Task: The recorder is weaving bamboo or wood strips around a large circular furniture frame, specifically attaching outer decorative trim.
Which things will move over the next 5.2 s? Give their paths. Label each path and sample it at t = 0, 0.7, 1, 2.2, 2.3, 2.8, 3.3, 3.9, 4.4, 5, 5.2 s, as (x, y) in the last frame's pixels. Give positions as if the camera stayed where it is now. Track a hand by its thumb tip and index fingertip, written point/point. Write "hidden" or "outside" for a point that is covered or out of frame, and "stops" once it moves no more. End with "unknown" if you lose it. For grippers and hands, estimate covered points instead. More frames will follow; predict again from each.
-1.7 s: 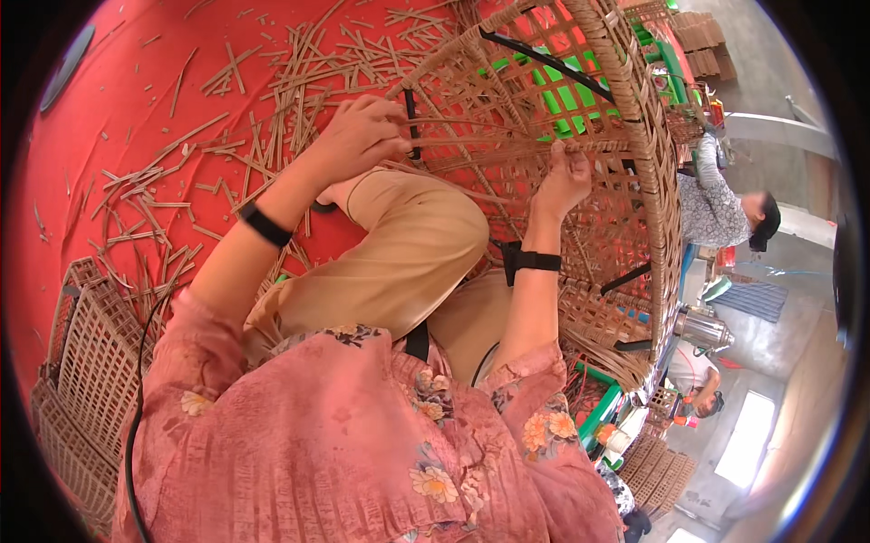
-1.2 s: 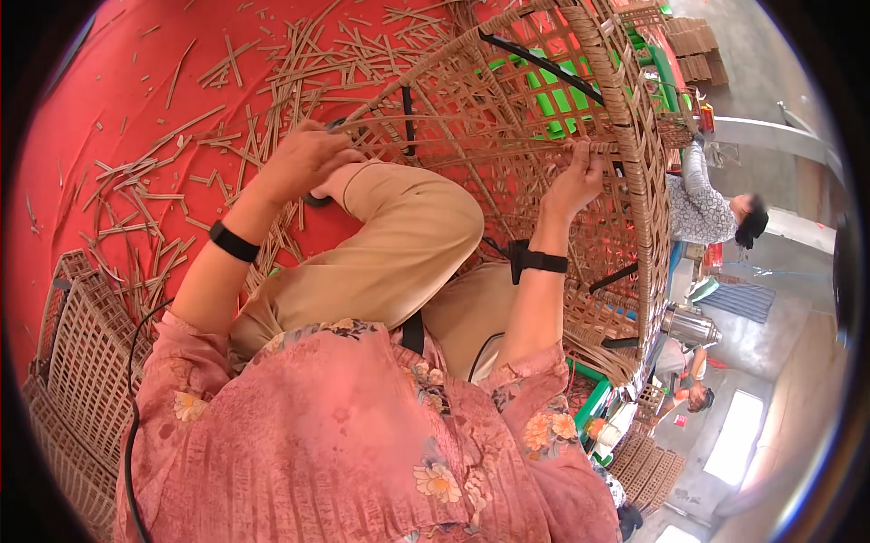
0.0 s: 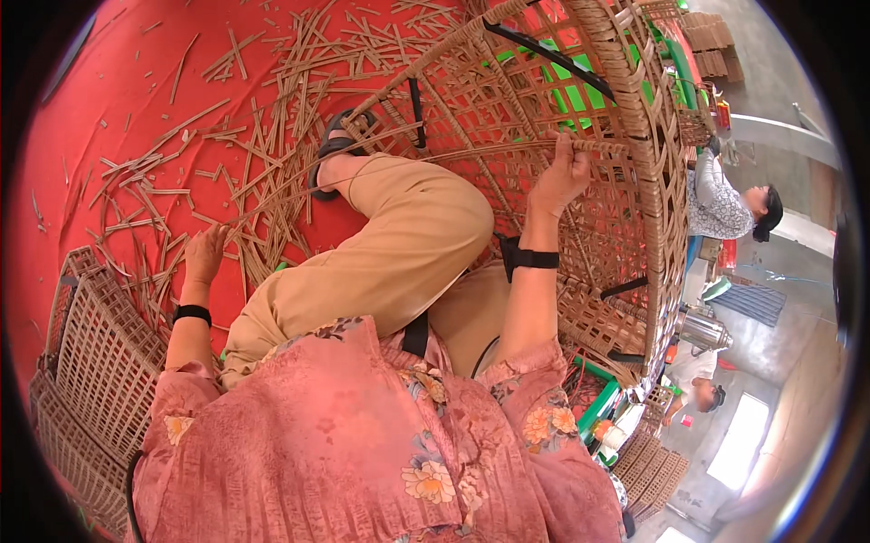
long tan weaving strip: (374, 164) (375, 166) (381, 161) (372, 154) (371, 156) (389, 166) (536, 148) (543, 152) (539, 154) (534, 133) (492, 122)
left hand: (223, 227)/(219, 231) (226, 224)/(220, 224) (236, 218)/(230, 222) (235, 199)/(228, 206) (237, 205)/(230, 211) (254, 215)/(250, 211) (549, 133)/(552, 120) (558, 135)/(553, 130) (553, 134)/(562, 124) (526, 118)/(541, 107) (456, 124)/(464, 109)
right hand: (568, 134)/(560, 132) (606, 131)/(598, 126) (618, 124)/(611, 120) (564, 131)/(565, 140) (562, 131)/(565, 144) (558, 135)/(565, 148) (561, 145)/(569, 143) (564, 146)/(575, 139) (554, 143)/(582, 133) (556, 134)/(579, 132) (559, 131)/(573, 136)

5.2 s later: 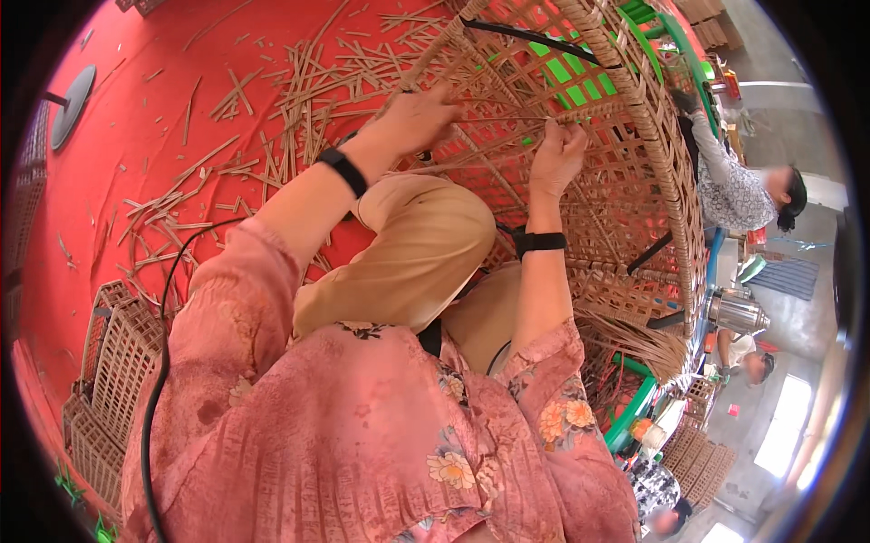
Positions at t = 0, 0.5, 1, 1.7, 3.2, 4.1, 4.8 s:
long tan weaving strip: (483, 122) (389, 168) (440, 171) (542, 147) (514, 142) (461, 125) (366, 158)
left hand: (448, 130)/(454, 114) (250, 240)/(243, 232) (374, 146)/(374, 135) (553, 130)/(558, 113) (527, 119)/(543, 113) (409, 143)/(405, 128) (226, 231)/(220, 236)
right hand: (551, 119)/(567, 123) (533, 111)/(562, 125) (557, 132)/(567, 126) (554, 136)/(554, 129) (540, 135)/(560, 119) (542, 134)/(545, 133) (536, 122)/(547, 127)

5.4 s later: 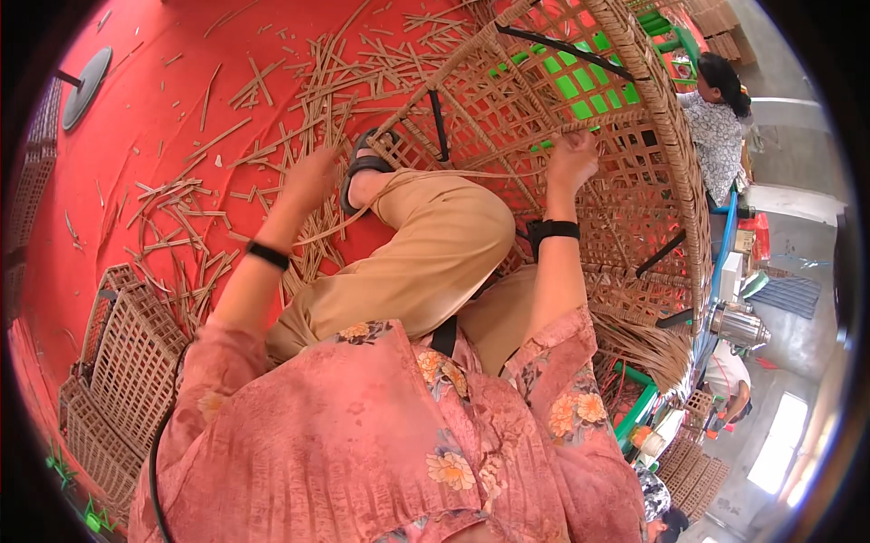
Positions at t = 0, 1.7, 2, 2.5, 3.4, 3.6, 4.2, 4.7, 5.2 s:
long tan weaving strip: (435, 172) (542, 153) (537, 155) (378, 184) (497, 150) (461, 157) (431, 209) (454, 181) (552, 131)
left hand: (332, 170)/(337, 154) (546, 143)/(548, 130) (542, 144)/(547, 129) (511, 135)/(514, 127) (482, 154)/(476, 148) (428, 184)/(423, 176) (364, 284)/(341, 288) (437, 201)/(410, 213) (523, 86)/(516, 93)
right hand: (561, 136)/(568, 136) (552, 156)/(561, 147) (545, 158)/(580, 142) (538, 158)/(580, 138) (544, 156)/(578, 142) (548, 152)/(581, 142) (528, 114)/(520, 118) (535, 119)/(533, 125) (570, 143)/(558, 143)

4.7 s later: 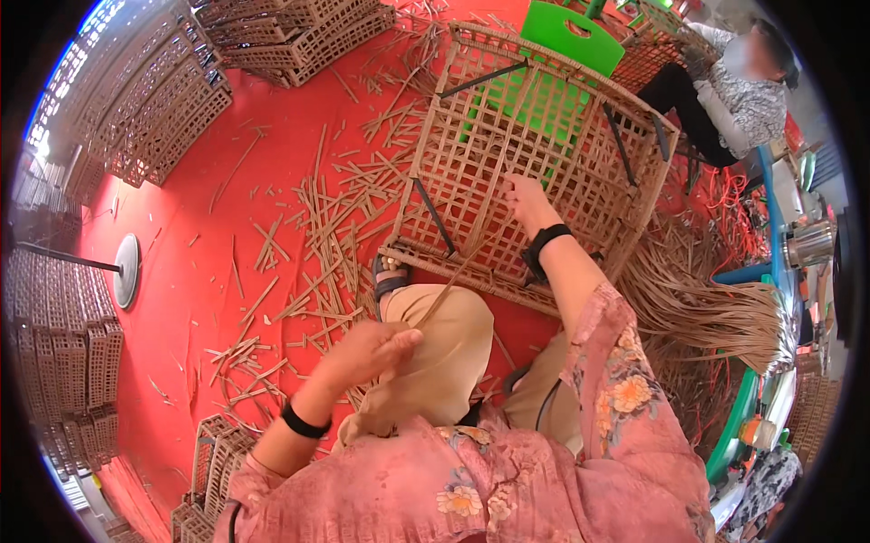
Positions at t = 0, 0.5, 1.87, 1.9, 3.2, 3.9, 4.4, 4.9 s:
long tan weaving strip: (446, 288) (537, 171) (528, 275) (529, 275) (531, 174) (497, 216) (477, 248) (497, 228)
left hand: (416, 330)/(405, 343) (491, 139)/(491, 148) (515, 149)/(514, 158) (515, 148)/(516, 157) (532, 199)/(515, 197) (513, 156)/(508, 156) (512, 154)/(509, 153) (507, 156)/(499, 162)
right hand: (510, 173)/(511, 181) (554, 178)/(544, 183) (523, 162)/(525, 152) (522, 162)/(524, 153) (510, 153)/(512, 156) (520, 162)/(518, 161) (517, 159)/(514, 160) (510, 146)/(506, 155)

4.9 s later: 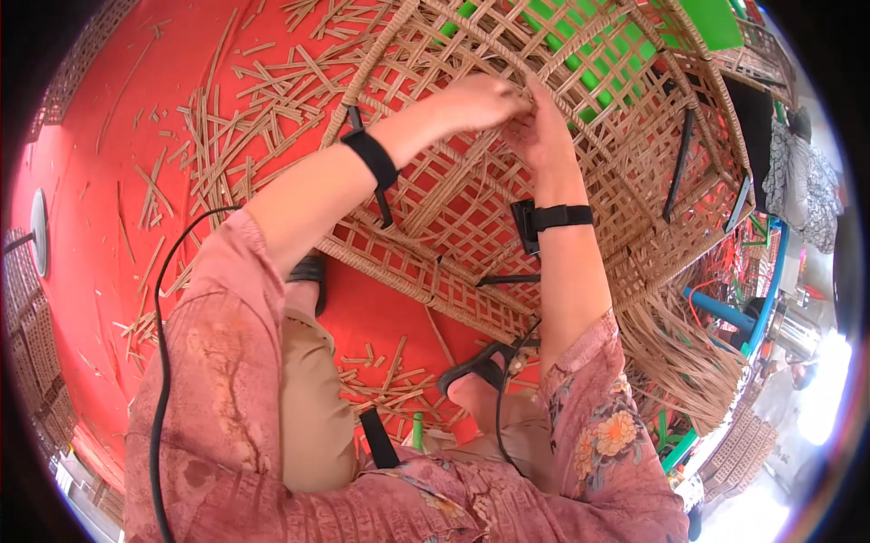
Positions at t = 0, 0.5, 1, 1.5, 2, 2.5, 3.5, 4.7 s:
long tan weaving strip: (469, 210) (446, 245) (447, 246) (437, 248) (462, 211) (504, 178) (451, 248) (402, 325)
left hand: (522, 105)/(502, 105) (518, 108)/(509, 107) (526, 103)/(518, 97) (521, 115)/(511, 102) (516, 181)/(495, 173) (545, 233)/(534, 220) (500, 131)/(478, 119) (504, 131)/(500, 122)
right hand: (527, 85)/(514, 94) (524, 111)/(522, 103) (519, 118)/(513, 114) (503, 126)/(494, 120) (508, 107)/(509, 117) (520, 120)/(512, 117) (501, 136)/(501, 137) (499, 139)/(495, 141)

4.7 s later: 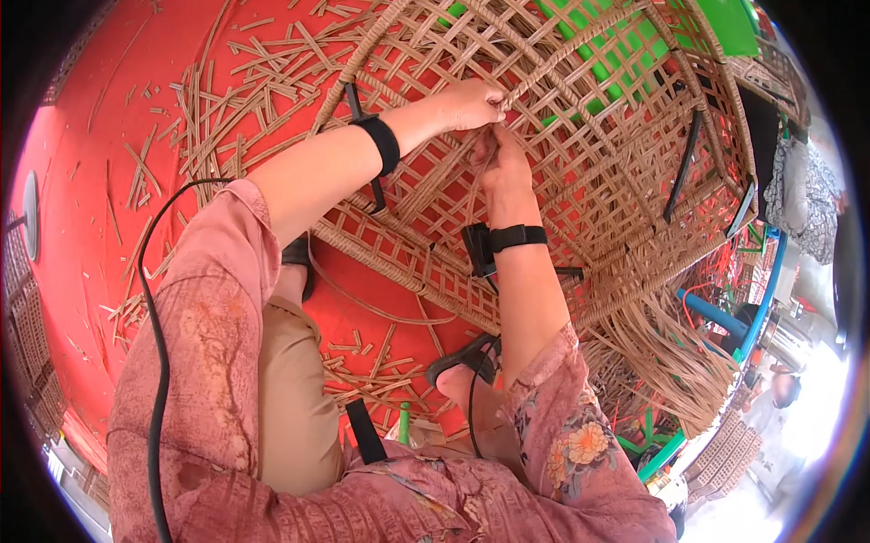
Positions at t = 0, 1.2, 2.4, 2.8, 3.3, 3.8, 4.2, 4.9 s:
long tan weaving strip: (387, 314) (493, 155) (437, 328) (366, 305) (467, 167) (464, 160) (465, 233) (473, 176)
left hand: (502, 115)/(498, 106) (470, 222)/(457, 212) (489, 123)/(481, 115) (494, 121)/(487, 116) (497, 119)/(494, 111) (465, 139)/(452, 130) (465, 388)/(454, 358) (484, 125)/(477, 115)
right hand: (496, 123)/(491, 125) (489, 113)/(488, 121) (496, 131)/(499, 126) (506, 131)/(507, 125) (493, 132)/(511, 114) (484, 121)/(499, 110) (487, 131)/(504, 118) (490, 134)/(492, 122)

